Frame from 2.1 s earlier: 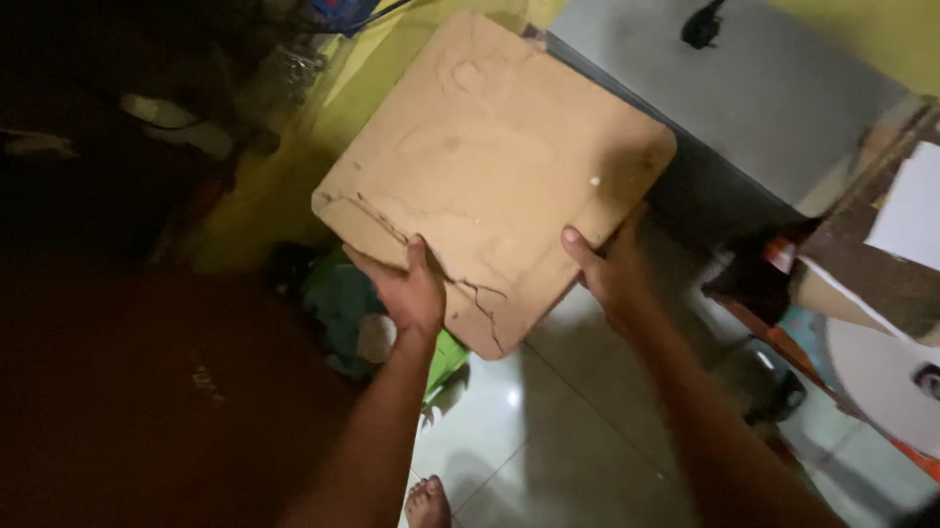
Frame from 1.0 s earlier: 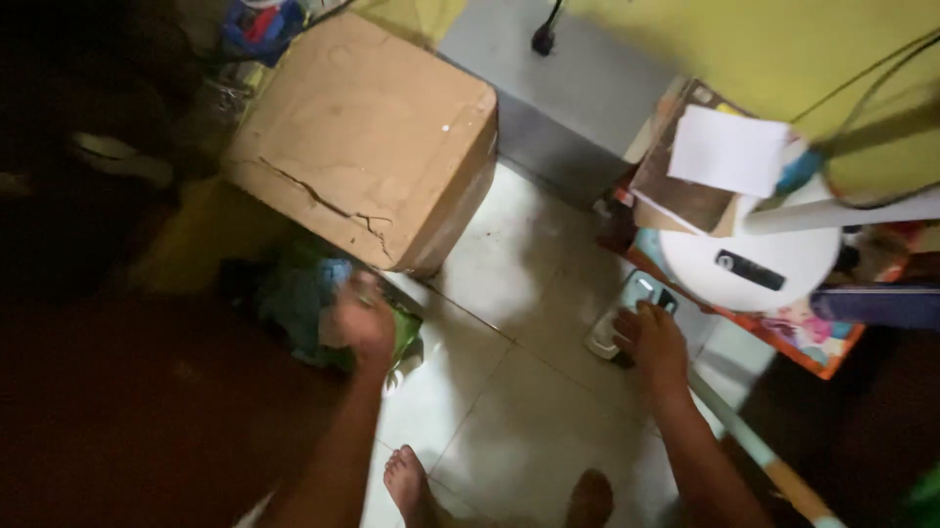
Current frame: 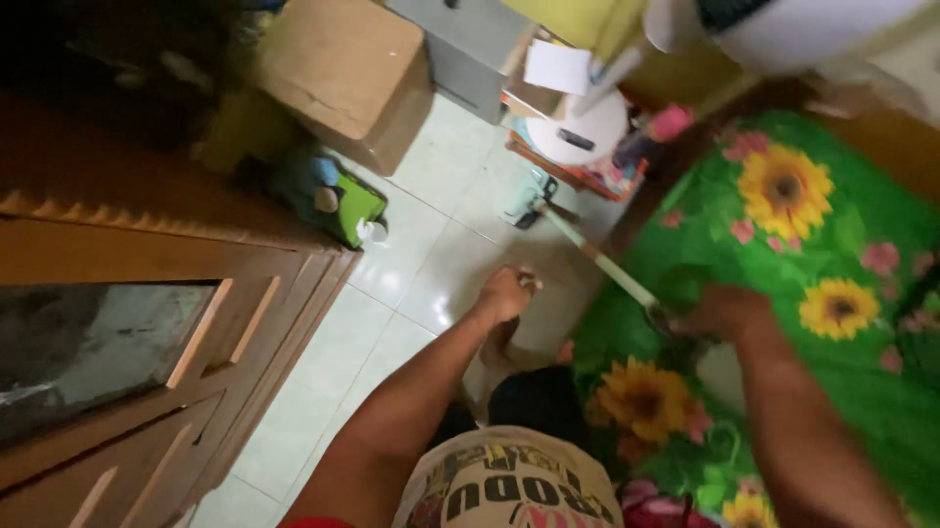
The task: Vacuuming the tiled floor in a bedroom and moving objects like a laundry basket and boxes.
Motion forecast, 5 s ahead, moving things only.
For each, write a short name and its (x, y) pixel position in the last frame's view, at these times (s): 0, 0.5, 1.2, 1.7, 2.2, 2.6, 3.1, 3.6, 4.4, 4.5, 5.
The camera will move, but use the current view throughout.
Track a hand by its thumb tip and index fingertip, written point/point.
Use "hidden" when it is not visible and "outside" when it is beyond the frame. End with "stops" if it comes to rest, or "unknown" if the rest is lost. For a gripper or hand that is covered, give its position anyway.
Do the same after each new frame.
mint green stick vacuum cleaner: (661, 315) (679, 331) (688, 345) (672, 322) (651, 288) (629, 278) (609, 258) (584, 220) (541, 200) (535, 200) (511, 214)
left hand: (540, 285)/(532, 278) (660, 393)/(642, 382) (692, 396)/(667, 388) (702, 364)/(666, 348) (686, 335)/(657, 320) (658, 314)/(638, 299) (632, 300)/(608, 293) (605, 281)/(583, 281) (567, 263)/(554, 266) (561, 263)/(547, 265) (542, 277)/(533, 280)
right hand: (674, 332)/(688, 307) (744, 407)/(774, 391) (785, 411)/(790, 412) (765, 391)/(775, 375) (745, 345)/(760, 327) (711, 323)/(721, 313) (690, 295)/(704, 295) (656, 240)/(673, 234) (599, 212)/(621, 203) (588, 207)/(613, 209) (556, 232)/(587, 239)

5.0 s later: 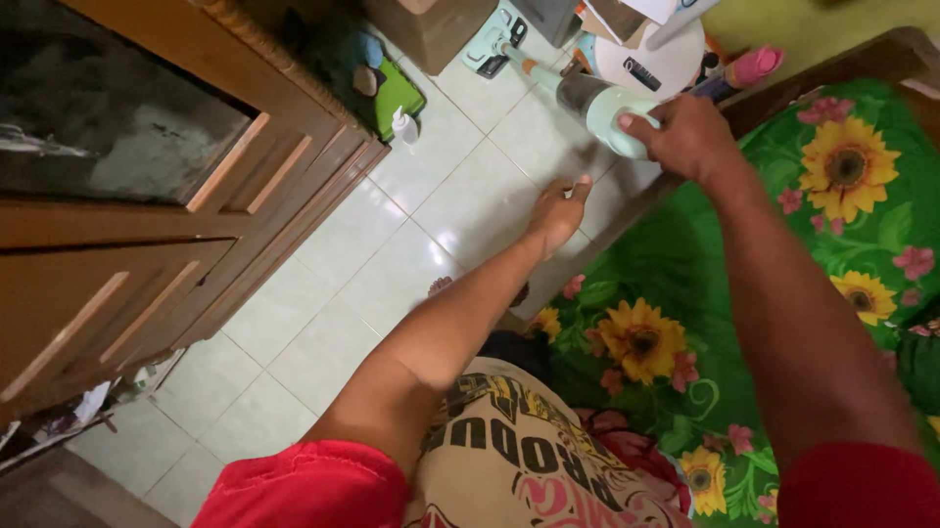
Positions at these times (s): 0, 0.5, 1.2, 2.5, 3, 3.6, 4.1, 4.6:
mint green stick vacuum cleaner: (579, 95) (559, 120) (548, 187) (626, 61) (626, 21) (607, 93) (605, 153) (594, 101)
left hand: (587, 177)/(572, 186) (577, 194)/(561, 198) (581, 206)/(587, 229) (660, 54)/(673, 83) (661, 25)/(659, 52) (638, 95)/(622, 122) (632, 154)/(641, 171) (619, 110)/(629, 130)
right hand: (623, 122)/(648, 143) (597, 159)/(619, 179) (584, 244)/(604, 252) (702, 111)/(721, 99) (732, 33)/(733, 40) (703, 132)/(710, 133) (671, 225)/(689, 218) (649, 147)/(676, 147)

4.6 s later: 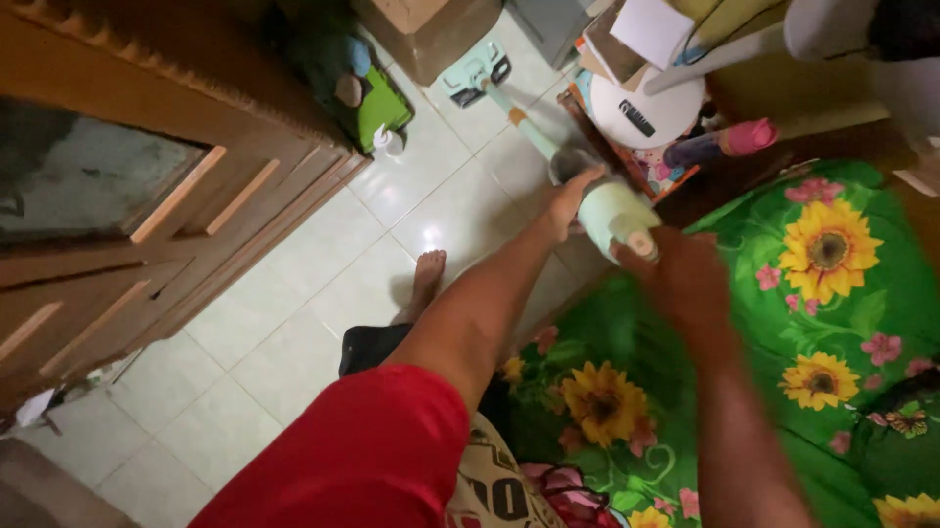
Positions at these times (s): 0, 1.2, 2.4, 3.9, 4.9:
mint green stick vacuum cleaner: (570, 169) (567, 148) (537, 231) (503, 294) (432, 194)
left hand: (599, 171)/(608, 190) (596, 145)/(608, 155) (522, 203)/(531, 214) (519, 272)/(515, 271) (462, 212)/(471, 230)
right hand: (616, 246)/(646, 245) (631, 225)/(649, 210) (582, 305)/(603, 321) (497, 393)/(525, 389) (385, 265)/(416, 276)

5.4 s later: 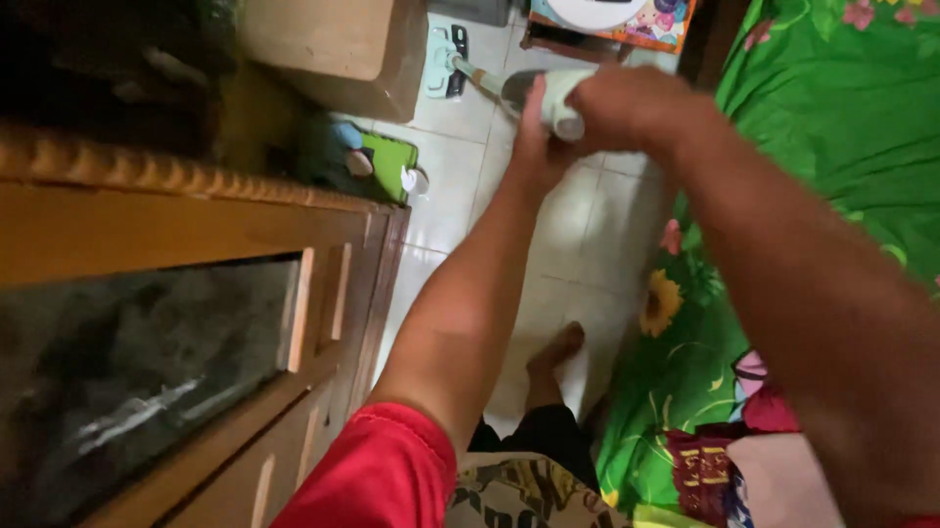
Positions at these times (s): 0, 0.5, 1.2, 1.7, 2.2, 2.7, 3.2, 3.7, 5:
mint green stick vacuum cleaner: (521, 92) (564, 156) (561, 136) (559, 120) (546, 81) (572, 115) (613, 87) outside outside
left hand: (535, 78)/(579, 74) (595, 124)/(631, 117) (590, 130)/(600, 140) (605, 110)/(591, 126) (578, 71)/(592, 76) (597, 103)/(624, 98) (643, 72)/(669, 71) outside outside
right hand: (576, 157)/(582, 118) (661, 209)/(650, 185) (620, 201)/(635, 174) (637, 181)/(645, 148) (632, 114)/(641, 93) (649, 173)/(649, 141) (704, 129)/(709, 93) outside outside

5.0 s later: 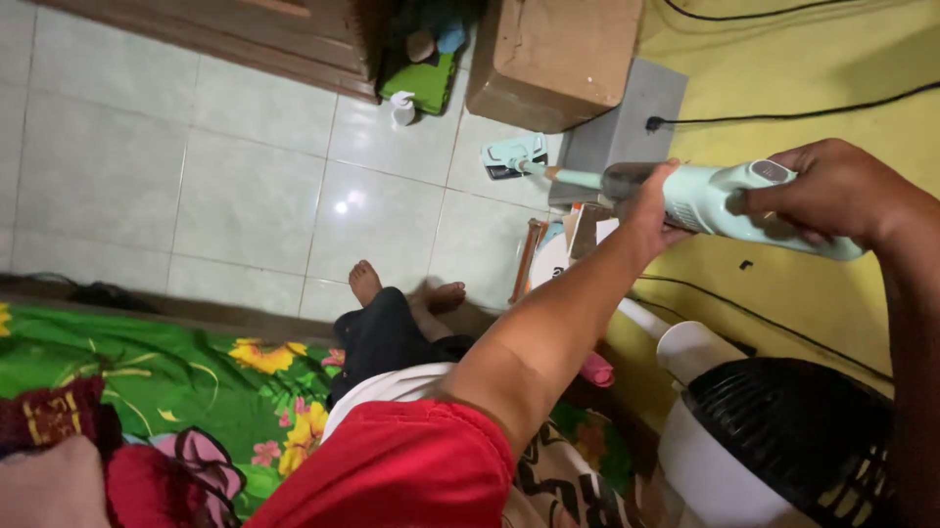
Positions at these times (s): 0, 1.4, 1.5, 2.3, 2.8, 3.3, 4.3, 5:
mint green stick vacuum cleaner: (623, 182) (620, 219) (623, 221) (487, 188) (459, 255) (507, 251) (546, 275) (495, 254)
left hand: (673, 163)/(690, 176) (667, 207)/(663, 232) (666, 214)/(663, 240) (526, 202)/(539, 231) (497, 255)/(504, 271) (524, 278)/(527, 298) (563, 297)/(562, 323) (513, 271)/(515, 298)
right hand: (748, 210)/(756, 209) (696, 265)/(715, 295) (692, 271)/(710, 302) (518, 259)/(522, 273) (449, 344)/(475, 350) (508, 336)/(526, 351) (555, 373)/(559, 369) (493, 354)/(503, 348)

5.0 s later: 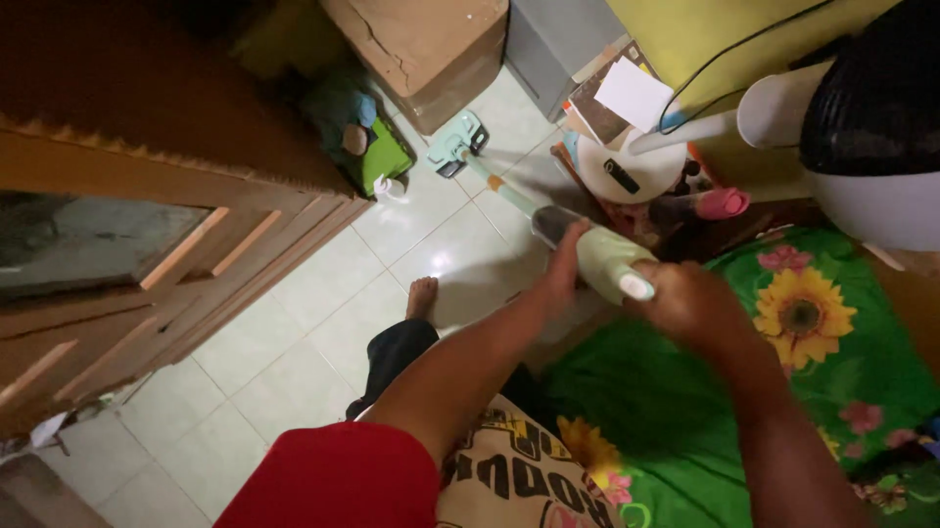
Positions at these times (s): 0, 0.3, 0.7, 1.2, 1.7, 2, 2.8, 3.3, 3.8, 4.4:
mint green stick vacuum cleaner: (555, 226) (534, 227) (531, 217) (477, 305) (392, 450) (390, 443) (415, 400) (440, 399) (462, 377) (456, 332)
left hand: (582, 219)/(606, 232) (578, 227)/(590, 243) (573, 232)/(553, 248) (500, 327)/(477, 317) (407, 488)/(409, 490) (395, 472)/(395, 444) (382, 454)/(401, 427) (407, 454)/(426, 425) (438, 412)/(450, 409) (435, 339)/(439, 340)
right hand: (627, 300)/(631, 287) (581, 309)/(598, 297) (570, 312)/(594, 289) (453, 412)/(481, 400) outside (316, 527)/outside (354, 460)/(371, 477) (377, 461)/(389, 477) (400, 421)/(424, 432) (390, 352)/(403, 357)

